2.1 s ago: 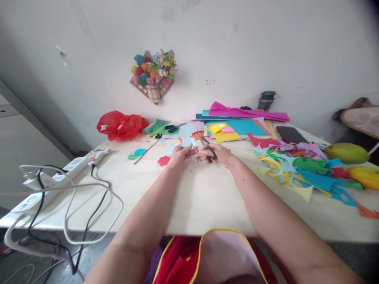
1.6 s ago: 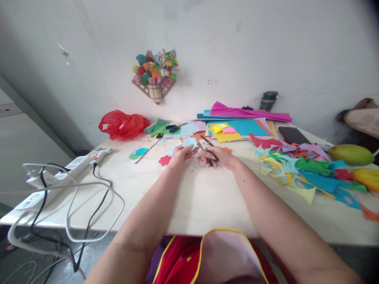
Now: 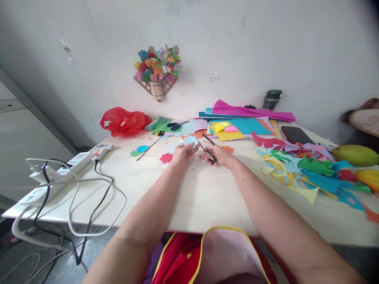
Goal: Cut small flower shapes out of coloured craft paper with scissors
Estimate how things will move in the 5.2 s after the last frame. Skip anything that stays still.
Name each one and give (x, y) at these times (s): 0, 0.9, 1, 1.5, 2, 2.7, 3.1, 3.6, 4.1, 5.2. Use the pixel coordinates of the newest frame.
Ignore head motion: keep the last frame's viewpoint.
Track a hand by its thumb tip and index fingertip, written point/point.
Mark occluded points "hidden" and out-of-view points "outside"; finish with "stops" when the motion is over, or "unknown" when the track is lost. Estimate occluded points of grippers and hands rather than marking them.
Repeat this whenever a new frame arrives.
black-handled scissors: (205, 151) (205, 150) (205, 150) (205, 150) (208, 148) (211, 141) (212, 140) (214, 140) (213, 140) (209, 148)
light blue paper flower: (191, 142) (191, 142) (191, 142) (191, 141) (189, 141) (198, 143) (199, 143) (199, 142) (199, 145) (193, 145)
left hand: (195, 143)/(193, 142) (195, 143)/(193, 142) (195, 143)/(192, 142) (194, 143)/(192, 142) (192, 143)/(192, 142) (196, 146)/(200, 144) (198, 146)/(201, 144) (198, 146)/(202, 143) (202, 150)/(203, 147) (199, 144)/(197, 145)
right hand: (198, 155)/(203, 156) (198, 155)/(203, 155) (198, 156)/(203, 155) (198, 154)/(203, 155) (200, 153)/(205, 153) (201, 147)/(207, 142) (203, 146)/(208, 142) (202, 146)/(208, 141) (203, 145)/(209, 141) (201, 151)/(207, 154)

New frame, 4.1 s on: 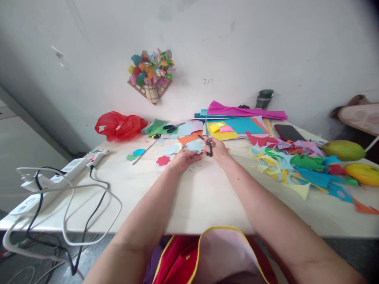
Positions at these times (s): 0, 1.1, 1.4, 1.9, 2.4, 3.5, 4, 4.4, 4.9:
black-handled scissors: (208, 141) (204, 149) stops
light blue paper flower: (195, 146) (189, 147) stops
left hand: (198, 151)/(198, 149) (194, 146)/(193, 146) stops
right hand: (198, 146)/(204, 142) (197, 152)/(202, 155) (196, 155)/(203, 157) (196, 157)/(203, 159) (196, 156)/(203, 158) (196, 156)/(203, 158) (196, 157)/(203, 158) (196, 159)/(202, 159) (197, 154)/(203, 156)

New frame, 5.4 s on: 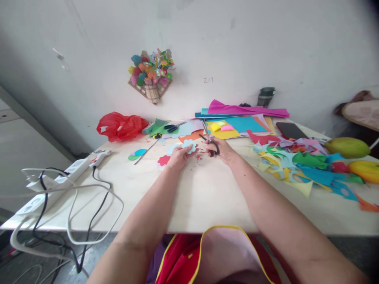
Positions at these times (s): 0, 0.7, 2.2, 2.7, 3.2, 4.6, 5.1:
black-handled scissors: (210, 141) (208, 141) (208, 139) (207, 144) (204, 150) stops
right hand: (202, 147)/(206, 144) (202, 144)/(201, 142) (200, 146)/(204, 139) (199, 147)/(205, 150) (197, 155)/(203, 155) stops

